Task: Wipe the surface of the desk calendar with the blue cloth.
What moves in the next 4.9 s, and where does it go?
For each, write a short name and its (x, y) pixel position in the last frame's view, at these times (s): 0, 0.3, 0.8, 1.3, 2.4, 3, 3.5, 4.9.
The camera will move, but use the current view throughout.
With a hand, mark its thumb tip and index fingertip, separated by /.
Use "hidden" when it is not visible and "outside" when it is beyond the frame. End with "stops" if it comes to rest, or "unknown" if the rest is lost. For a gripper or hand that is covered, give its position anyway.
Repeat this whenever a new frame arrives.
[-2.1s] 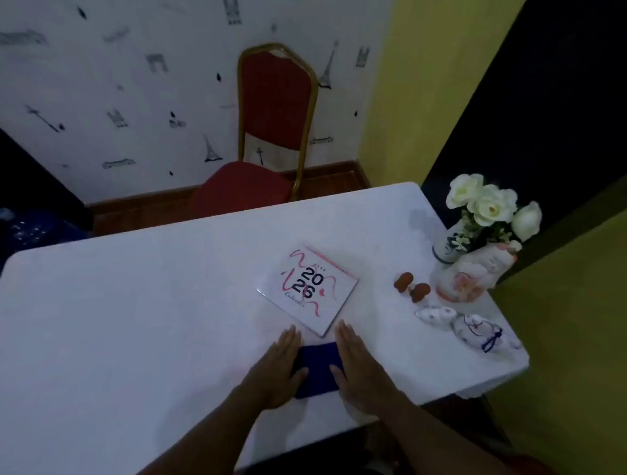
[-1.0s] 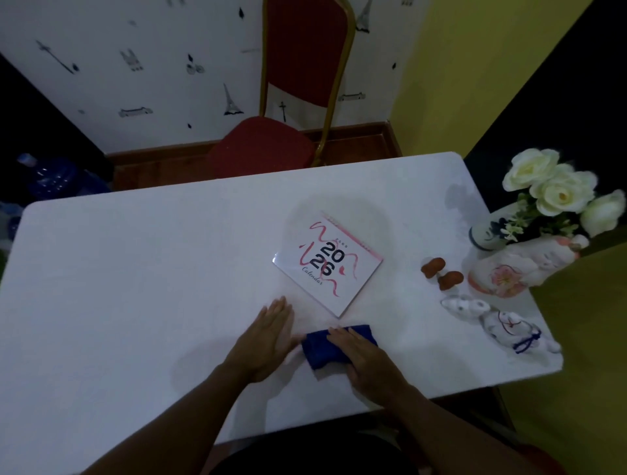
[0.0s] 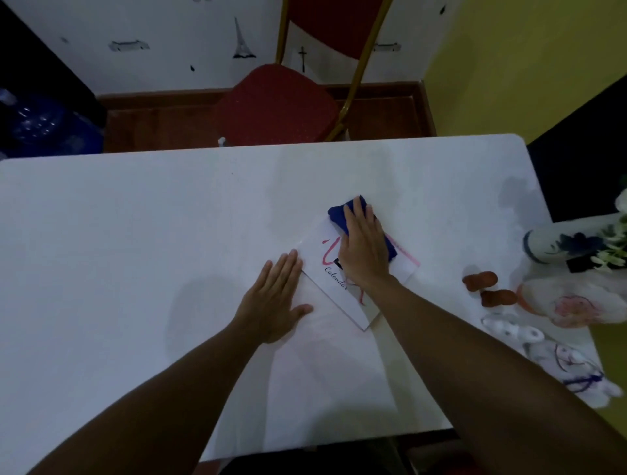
blue cloth: (362, 229) (350, 231) (359, 283) (356, 272) (351, 274) (346, 247) (381, 265) (352, 281)
right hand: (346, 232)/(351, 205) (341, 250)/(330, 213) (351, 304)/(333, 280) (344, 287)/(332, 258) (346, 296)/(327, 269) (334, 267)/(319, 241) (373, 282)/(352, 256) (334, 300)/(324, 272)

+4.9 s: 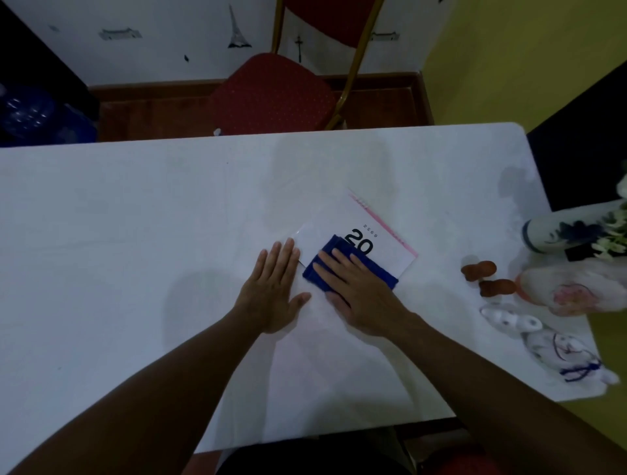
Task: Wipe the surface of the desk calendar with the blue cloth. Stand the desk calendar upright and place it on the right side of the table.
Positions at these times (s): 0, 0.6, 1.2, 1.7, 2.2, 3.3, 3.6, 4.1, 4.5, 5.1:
blue cloth: (350, 271) (350, 268) (343, 223) (349, 281) (361, 331) (348, 356) (349, 362) stops
left hand: (308, 290)/(293, 248) (308, 290)/(293, 248) (308, 291)/(292, 249) (309, 291)/(293, 247) (341, 323)/(353, 293) (323, 381)/(329, 342) (326, 356)/(330, 325) (316, 251)/(313, 229) (312, 240)/(315, 230) (300, 238)/(303, 232)
right hand: (332, 290)/(321, 262) (336, 285)/(325, 256) (328, 236)/(318, 210) (336, 304)/(321, 277) (387, 328)/(389, 305) (373, 392)/(367, 355) (378, 368)/(375, 332) (381, 297)/(392, 278) (384, 289)/(398, 274) (389, 275)/(407, 252)

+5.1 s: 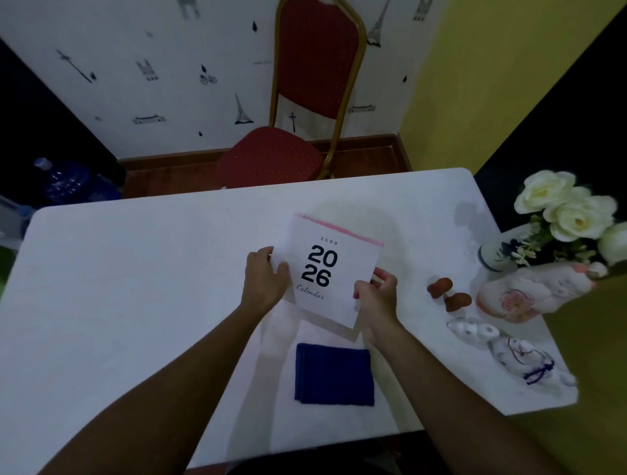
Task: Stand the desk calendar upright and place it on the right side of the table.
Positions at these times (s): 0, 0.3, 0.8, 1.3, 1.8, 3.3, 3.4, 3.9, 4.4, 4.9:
white 2026 desk calendar: (327, 270) (321, 260) (325, 264) (328, 271) (328, 271) (394, 228) (405, 227) (430, 238) (430, 238) (441, 243)
left hand: (281, 263)/(284, 258) (278, 267)/(276, 255) (280, 282)/(284, 258) (270, 303)/(285, 269) (275, 307)/(283, 273) (354, 242)/(357, 194) (365, 236)/(372, 193) (394, 236)/(402, 205) (388, 242)/(391, 212) (402, 245)/(404, 213)
right hand: (357, 290)/(371, 271) (357, 274)/(369, 251) (364, 284)/(361, 262) (375, 299)/(362, 274) (378, 302)/(365, 271) (426, 257)/(432, 225) (442, 257)/(447, 228) (466, 270)/(478, 245) (464, 284)/(472, 254) (471, 295)/(484, 265)

